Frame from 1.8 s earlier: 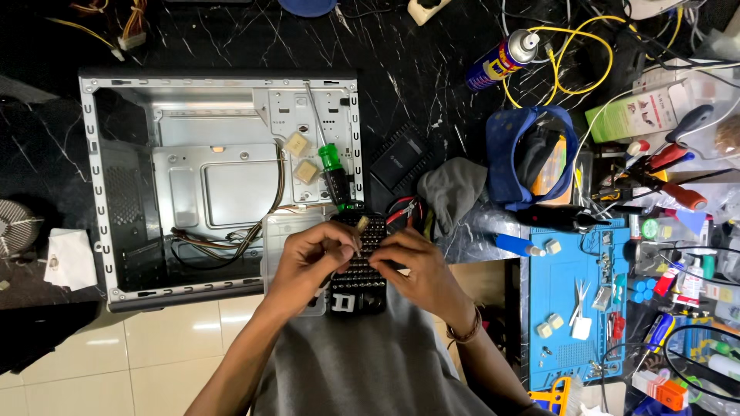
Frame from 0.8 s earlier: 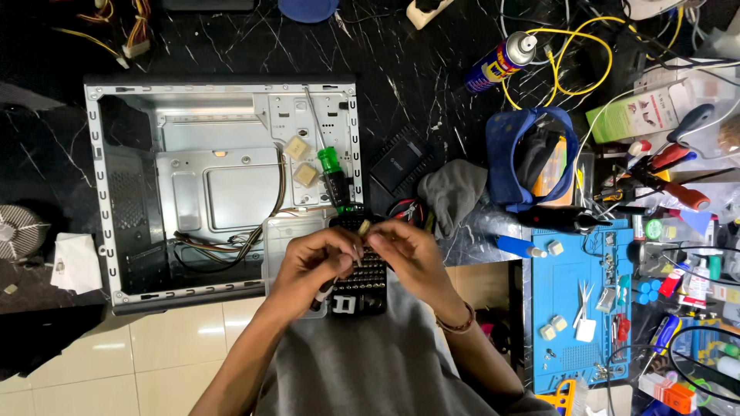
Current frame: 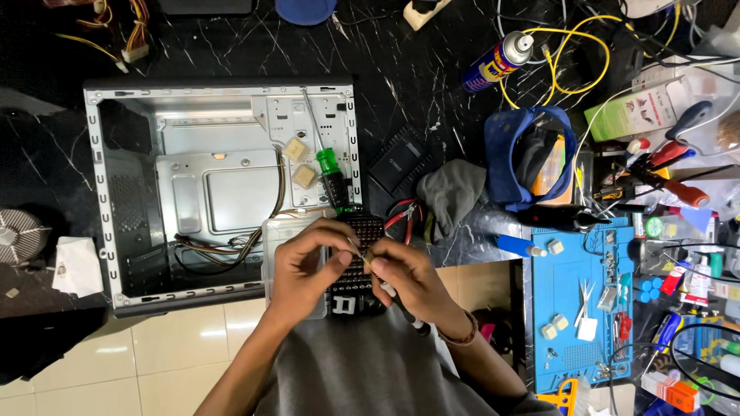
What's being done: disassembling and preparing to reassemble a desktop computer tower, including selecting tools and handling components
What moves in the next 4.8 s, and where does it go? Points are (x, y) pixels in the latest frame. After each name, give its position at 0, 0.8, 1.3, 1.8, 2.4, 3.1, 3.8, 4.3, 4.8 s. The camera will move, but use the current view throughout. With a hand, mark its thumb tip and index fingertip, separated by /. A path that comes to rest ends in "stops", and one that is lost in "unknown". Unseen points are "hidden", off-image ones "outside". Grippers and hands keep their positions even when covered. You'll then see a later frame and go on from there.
black and silver precision screwdriver: (391, 290) (396, 294) (403, 299) (394, 286) (351, 194) (363, 96) (366, 85) (363, 91) (361, 91)
left hand: (353, 250)/(353, 252) (349, 245)/(356, 245) (359, 253)/(358, 252) (346, 244)/(350, 242) (302, 175)/(302, 176) (278, 103)/(296, 106) (283, 36)/(299, 59) (288, 42)/(300, 69) (289, 44)/(301, 69)
right hand: (375, 262)/(364, 272) (379, 267)/(368, 280) (384, 267)/(373, 286) (369, 259)/(357, 268) (368, 210)/(378, 192) (366, 96)/(407, 57) (367, 97)/(395, 65) stops

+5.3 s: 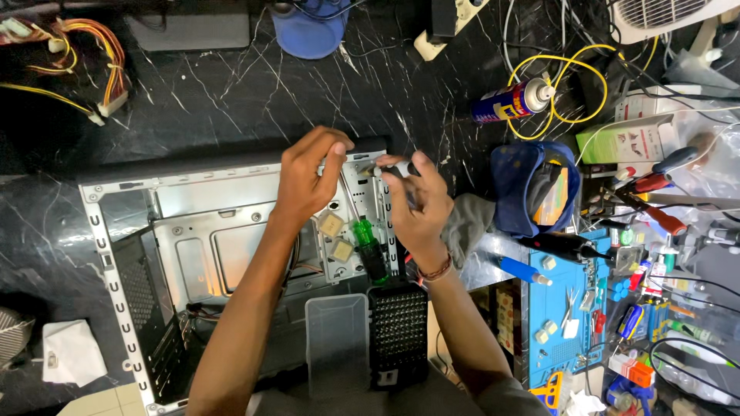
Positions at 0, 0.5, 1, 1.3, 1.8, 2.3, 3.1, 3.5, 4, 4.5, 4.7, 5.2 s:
black and silver precision screwdriver: (399, 169) (396, 174) (394, 175) (391, 174) (393, 169) (398, 162) (398, 165) (400, 165) (400, 167) (411, 166) (416, 166) (417, 165)
right hand: (386, 175)/(410, 148) (377, 176)/(404, 156) (375, 178)/(398, 160) (375, 177)/(390, 160) (384, 174)/(406, 152) (391, 169)/(419, 146) (387, 171)/(420, 143) (390, 173)/(423, 142) (394, 172)/(428, 143) (417, 174)/(456, 151) (418, 171)/(465, 147) (421, 171)/(462, 148)

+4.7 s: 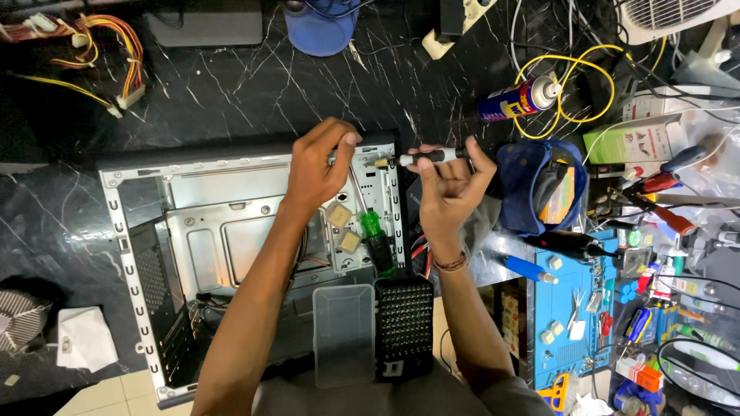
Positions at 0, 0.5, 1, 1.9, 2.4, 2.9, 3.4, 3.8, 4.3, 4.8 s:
black and silver precision screwdriver: (425, 157) (426, 156) (420, 161) (402, 165) (405, 164) (404, 161) (407, 159) (410, 164) (427, 161) (442, 162)
left hand: (352, 129)/(362, 145) (352, 129)/(362, 145) (353, 129)/(362, 144) (354, 128)/(363, 144) (354, 129)/(362, 145) (353, 130)/(361, 146) (352, 130)/(360, 146) (352, 130)/(360, 147) (351, 129)/(360, 147) (365, 150)/(366, 155)
right hand: (427, 161)/(474, 138) (430, 162)/(471, 140) (419, 170)/(459, 148) (384, 170)/(396, 150) (388, 168)/(414, 151) (384, 165)/(412, 144) (395, 167)/(430, 145) (400, 169)/(442, 148) (432, 164)/(480, 145) (453, 161)/(482, 151)

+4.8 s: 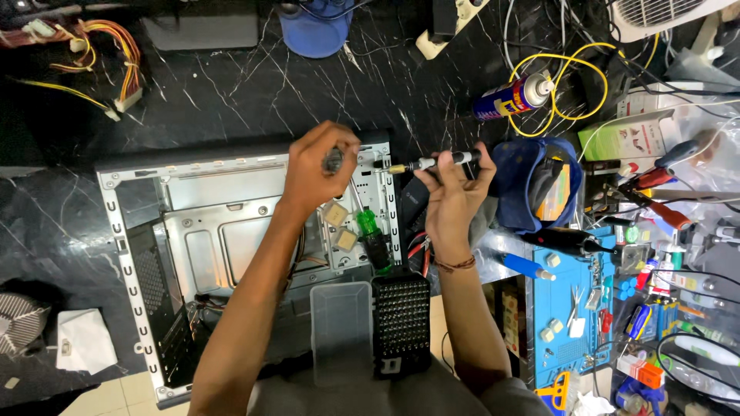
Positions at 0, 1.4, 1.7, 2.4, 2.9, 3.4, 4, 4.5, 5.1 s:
black and silver precision screwdriver: (436, 161) (450, 223) (452, 223) (423, 171) (411, 164) (409, 164) (408, 165) (400, 159) (393, 162)
left hand: (359, 149)/(360, 154) (397, 253)/(395, 247) (398, 247)/(398, 235) (331, 147)/(343, 148) stops
right hand: (447, 159)/(475, 149) (471, 220)/(505, 209) (470, 220)/(505, 207) (415, 168)/(464, 152) (405, 166)/(448, 148) (403, 166)/(447, 147) (396, 167)/(438, 149) (385, 170)/(404, 142) (382, 166)/(397, 143)

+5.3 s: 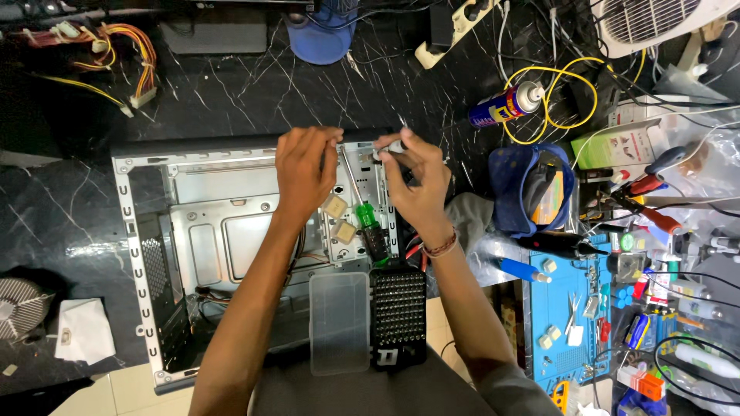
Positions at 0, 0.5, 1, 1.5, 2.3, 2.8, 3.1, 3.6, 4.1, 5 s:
black and silver precision screwdriver: (394, 148) (429, 164) (426, 206) (403, 246) (384, 232) (379, 206) (381, 204) (397, 203) (403, 205) (417, 205)
small clear plastic box with beige label: (335, 207) (335, 207) (335, 207) (335, 207) (335, 204) (335, 203) (348, 211) (364, 212) (372, 209) (371, 208)
left hand: (333, 139)/(343, 138) (339, 160)/(345, 146) (371, 236)/(374, 228) (354, 225)/(346, 211) (346, 227)/(353, 214) (328, 229)/(350, 208) (338, 215)/(357, 200) (367, 222)/(371, 197) (370, 223)/(378, 202) (366, 214)/(367, 184)
right hand: (390, 158)/(408, 134) (440, 170)/(483, 151) (437, 205)/(463, 194) (394, 251)/(383, 237) (354, 227)/(358, 234) (361, 212)/(359, 210) (364, 205)/(360, 203) (376, 212)/(375, 210) (378, 215)/(375, 213) (389, 215)/(387, 209)

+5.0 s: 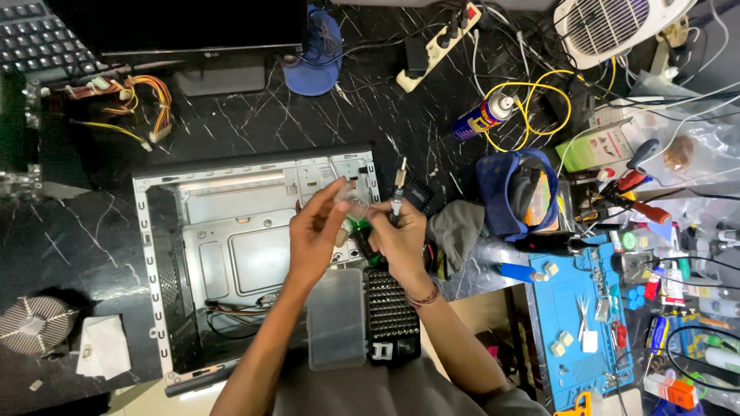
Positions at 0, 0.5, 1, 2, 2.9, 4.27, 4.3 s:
black and silver precision screwdriver: (397, 201) (389, 205) (394, 204) (414, 224) (356, 228) (482, 283) (488, 286)
small clear plastic box with beige label: (354, 206) (351, 206) (353, 210) (373, 229) (306, 231) (440, 284) (447, 288)
small clear plastic box with beige label: (341, 237) hidden hidden hidden (344, 233) (451, 290) (457, 293)
left hand: (348, 209)/(347, 182) (363, 220)/(353, 191) (366, 223)/(356, 194) (367, 240)/(367, 209) (309, 246)/(314, 227) (447, 297)/(450, 267) (453, 301)/(457, 271)
right hand: (373, 212)/(369, 207) (372, 211)/(372, 203) (371, 215)/(371, 204) (390, 237)/(389, 229) (339, 247)/(345, 222) (442, 304)/(457, 270) (447, 307)/(461, 272)

